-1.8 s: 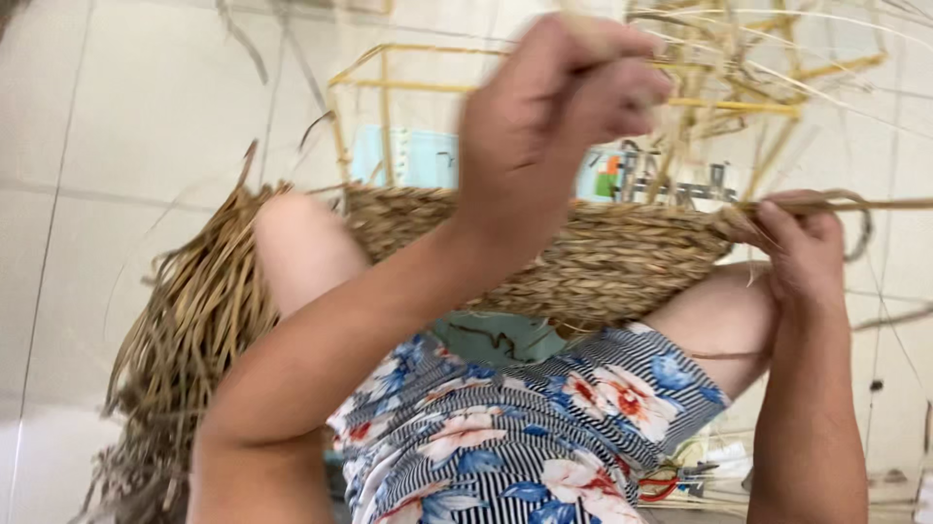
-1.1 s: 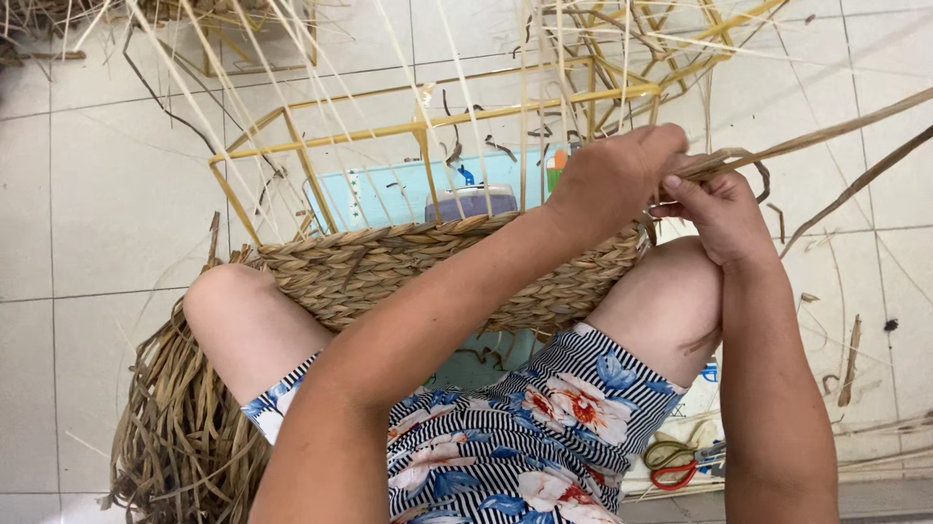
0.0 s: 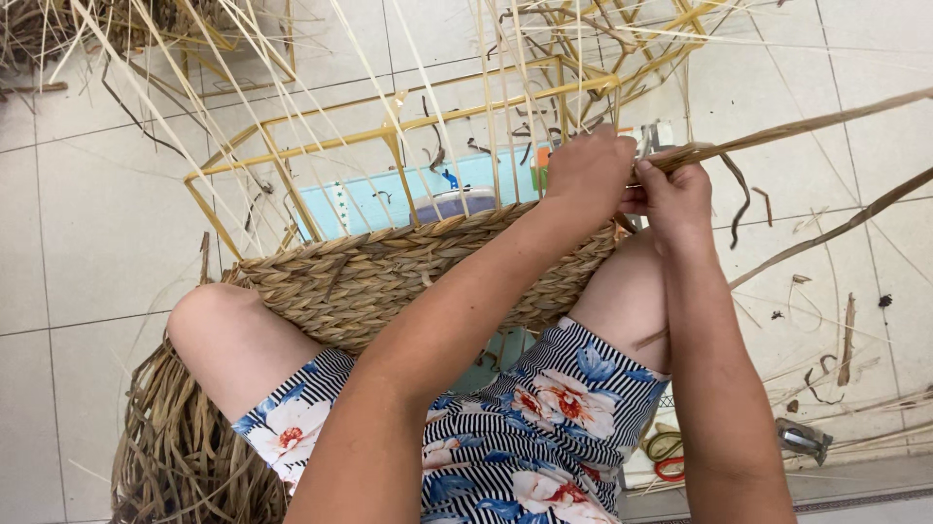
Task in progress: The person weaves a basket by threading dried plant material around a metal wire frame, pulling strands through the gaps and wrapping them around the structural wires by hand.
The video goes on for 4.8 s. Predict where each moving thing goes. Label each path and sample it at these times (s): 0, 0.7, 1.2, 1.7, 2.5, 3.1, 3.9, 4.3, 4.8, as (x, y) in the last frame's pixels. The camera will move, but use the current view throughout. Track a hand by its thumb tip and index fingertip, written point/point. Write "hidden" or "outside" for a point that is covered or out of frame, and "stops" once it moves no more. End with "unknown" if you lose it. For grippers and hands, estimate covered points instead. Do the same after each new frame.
dried plant strand: (802, 127) (502, 404) (469, 387) (477, 393) (485, 400) (493, 401) (503, 409) (502, 411) (567, 319)
dark dried plant strand: (831, 233) (732, 394) (534, 368) (534, 367) (530, 366) (530, 364) (528, 368) (528, 358) (530, 252)
left hand: (618, 168)/(619, 161) (598, 177)/(618, 130) (592, 213)/(593, 179) (592, 200)/(599, 179) (592, 200)/(596, 183) (595, 201)/(599, 182) (593, 161)/(585, 132) (568, 177)/(572, 174) (494, 290)/(501, 284)
right hand: (643, 161)/(635, 165) (629, 241)/(619, 217) (625, 210)/(630, 202) (641, 209)/(638, 205) (647, 205)/(642, 205) (651, 205)/(647, 199) (617, 177)/(615, 155) (615, 181)/(621, 168) (595, 192)/(593, 177)

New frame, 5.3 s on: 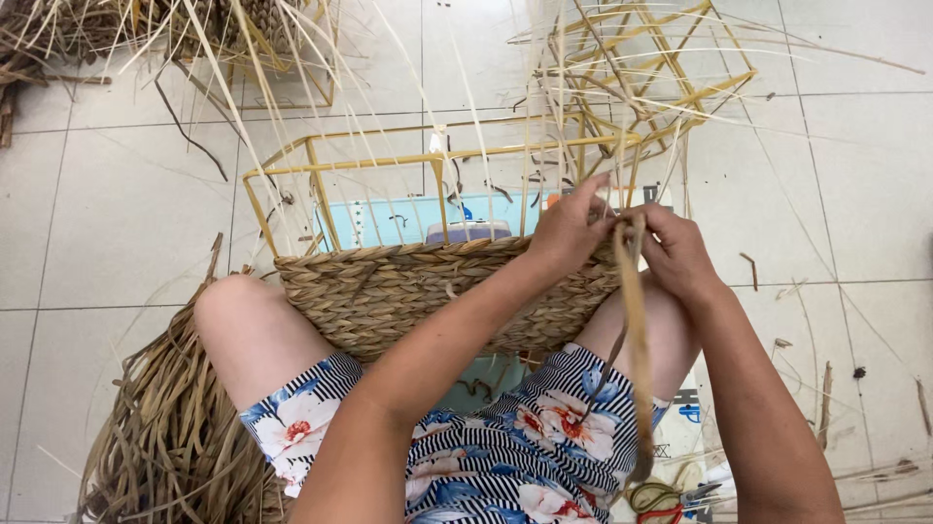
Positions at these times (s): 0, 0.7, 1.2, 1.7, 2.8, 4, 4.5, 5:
dried plant strand: (636, 335) (507, 147) (459, 319) (517, 247) (455, 262) hidden (400, 384) (400, 384)
dark dried plant strand: (605, 371) (540, 291) (615, 180) (524, 235) (599, 303) hidden hidden hidden
left hand: (604, 222)/(603, 169) (563, 210)/(559, 175) (572, 238)/(571, 224) (482, 262)/(485, 259) (570, 242)/(592, 247) (150, 395)/(163, 392) (239, 376)/(236, 382) (144, 398)/(148, 398)
right hand: (632, 226)/(622, 219) (603, 229)/(596, 218) (605, 214)/(602, 209) (578, 223)/(580, 214) (592, 220)/(593, 211) unknown

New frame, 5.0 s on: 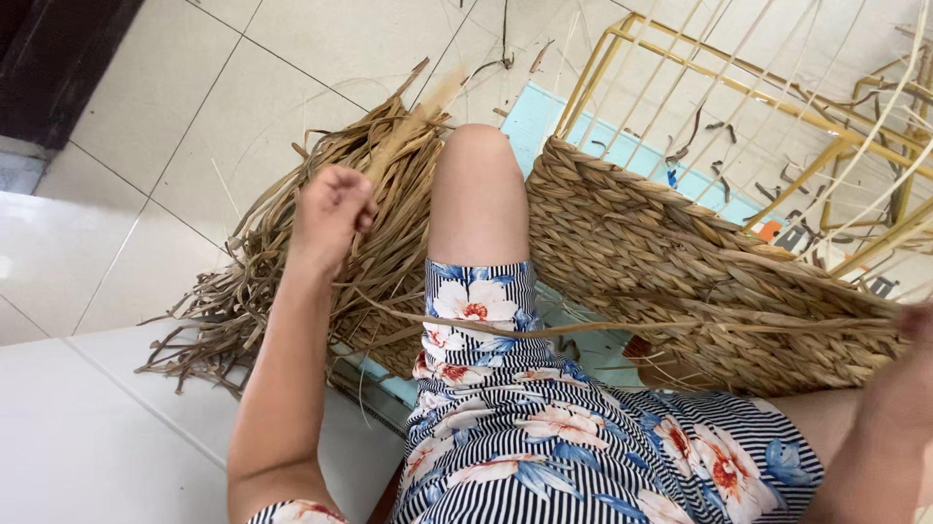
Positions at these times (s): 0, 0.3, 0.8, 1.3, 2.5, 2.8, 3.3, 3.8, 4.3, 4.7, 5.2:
woven basket on yellow wire frame: (714, 247) (714, 247) (714, 247) (693, 249) (684, 249) (696, 264) (690, 245) (684, 242) (688, 243) (680, 244) (680, 251)
dark dried plant strand: hidden hidden hidden hidden hidden (883, 233) (651, 297) (763, 83) (722, 51) (673, 69) (659, 107)
wide tan dried plant strand: (386, 153) (623, 289) (584, 260) (594, 231) (607, 238) (674, 250) (694, 342) (701, 349) (627, 185) (606, 194) (723, 155)
left hand: (372, 198)/(373, 200) (542, 294)/(559, 274) (795, 324)/(815, 293) (872, 304)/(873, 303) (854, 283)/(850, 279) (883, 235)/(905, 217) (927, 311)/(903, 291) (857, 283)/(872, 274) (825, 265)/(831, 254) (792, 260)/(806, 253) (839, 308)/(859, 300)
right hand: (899, 337)/(889, 331) (760, 319)/(751, 279) (852, 318)/(853, 319) (921, 340)/(931, 334) (905, 308)/(925, 300) (896, 299)/(911, 294) (915, 319)/(930, 303) (892, 312)/(892, 297) (900, 307)/(903, 300) outside (873, 293)/(889, 292)

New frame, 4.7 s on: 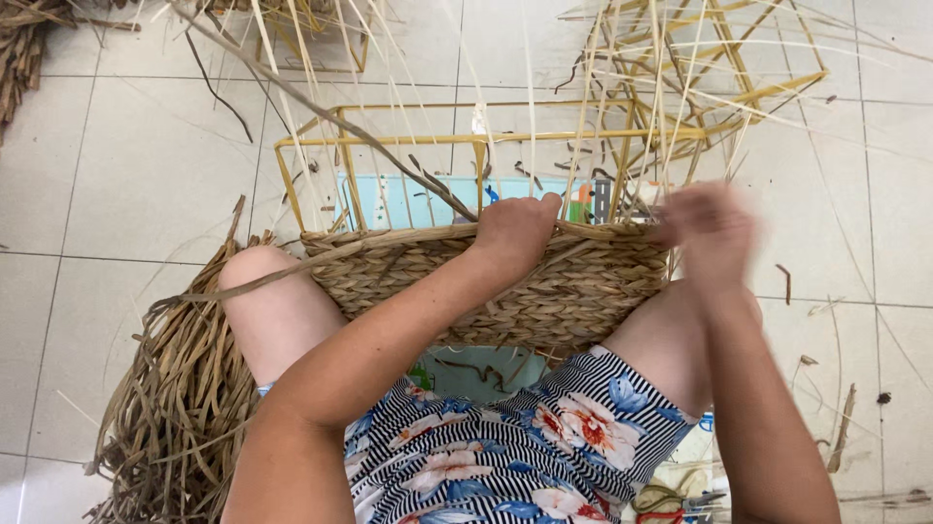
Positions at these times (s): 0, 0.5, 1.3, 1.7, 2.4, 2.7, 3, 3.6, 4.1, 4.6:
dark dried plant strand: (357, 134) (360, 166) (559, 323) (533, 301) hidden hidden hidden hidden hidden hidden
wide tan dried plant strand: (372, 245) (433, 176) (447, 115) (370, 238) (382, 234) (469, 239) (410, 244) (394, 268) (347, 278) (363, 259)
left hand: (536, 223)/(541, 214) (547, 252)/(552, 240) (553, 209)/(575, 248) (539, 230)/(541, 221) (518, 230)/(523, 226) (445, 246)/(441, 249) (519, 294)/(526, 273) (522, 241)/(528, 246) (514, 233)/(514, 228) (494, 219)/(498, 212)
right hand: (680, 201)/(679, 196) (589, 221)/(598, 215) (596, 225)/(599, 217) (584, 224)/(581, 212) (573, 222)/(576, 211) (562, 228)/(561, 217) (563, 223)/(566, 215) (573, 227)/(576, 211) (564, 224)/(556, 215) (561, 208)/(569, 199)

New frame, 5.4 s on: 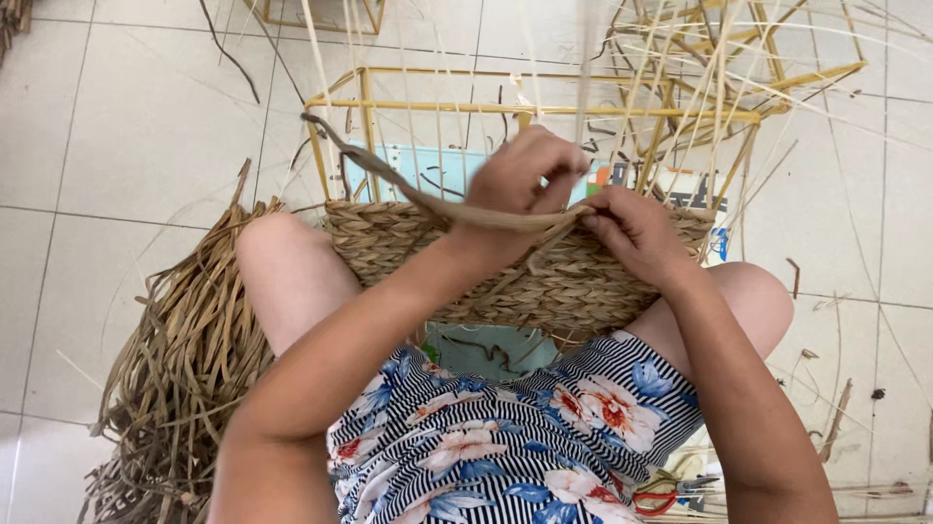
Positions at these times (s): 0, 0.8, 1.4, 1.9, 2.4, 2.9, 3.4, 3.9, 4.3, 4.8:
wide tan dried plant strand: (445, 208) (396, 249) (411, 253) (400, 245) (471, 268) (491, 302) (447, 103) (403, 192) (394, 212) (379, 220)
left hand: (560, 180)/(564, 170) (513, 220)/(515, 214) (538, 273)/(534, 246) (510, 235)/(502, 239) (494, 317)/(479, 303) (436, 495)/(520, 431) (526, 216)/(530, 213) (542, 241)/(559, 237) (529, 240)/(517, 221) (498, 219)/(496, 206)
right hand: (588, 217)/(588, 204) (573, 204)/(569, 197) (571, 197)/(566, 192) (545, 225)/(550, 208) (543, 234)/(543, 220) (548, 222)/(549, 213) (555, 223)/(556, 217) (543, 216)/(546, 208) (552, 209)/(547, 200) (546, 209)/(555, 198)

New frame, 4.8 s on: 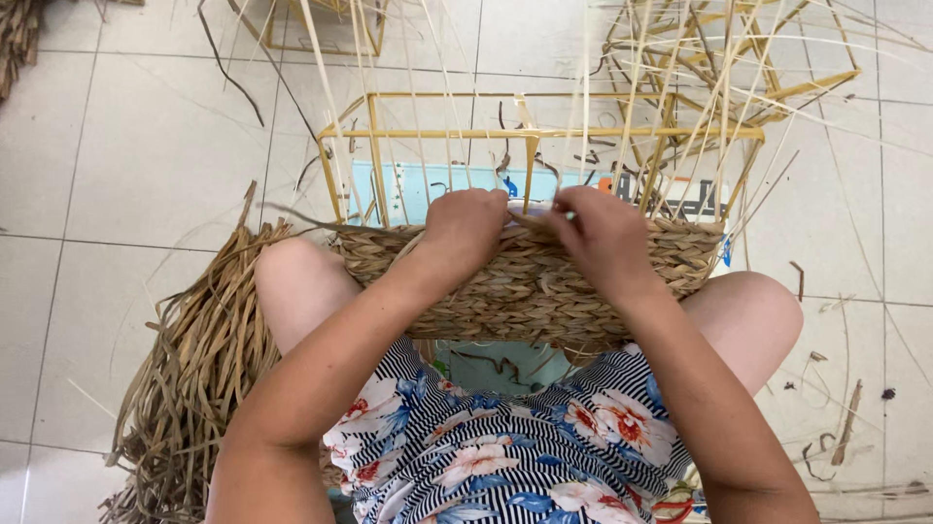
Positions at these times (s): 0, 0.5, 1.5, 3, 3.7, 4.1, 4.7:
woven basket on yellow wire frame: (528, 247) (533, 254) (538, 249) (552, 254) (542, 247) (539, 245) (543, 236)
wide tan dried plant strand: (379, 231) (439, 184) (464, 196) (421, 187) (419, 223) (369, 222) (435, 278)
left hand: (497, 227)/(495, 214) (518, 192)/(518, 168) (470, 260)/(471, 256) (457, 240)/(460, 235) (517, 211)/(509, 208) (485, 234)/(481, 208) (295, 358)/(307, 346)
right hand: (545, 215)/(553, 204) (541, 200)/(544, 193) (419, 260)/(424, 242) (522, 222)/(529, 217) (531, 232)/(529, 219) (522, 235)/(514, 220) (533, 198)/(531, 196)

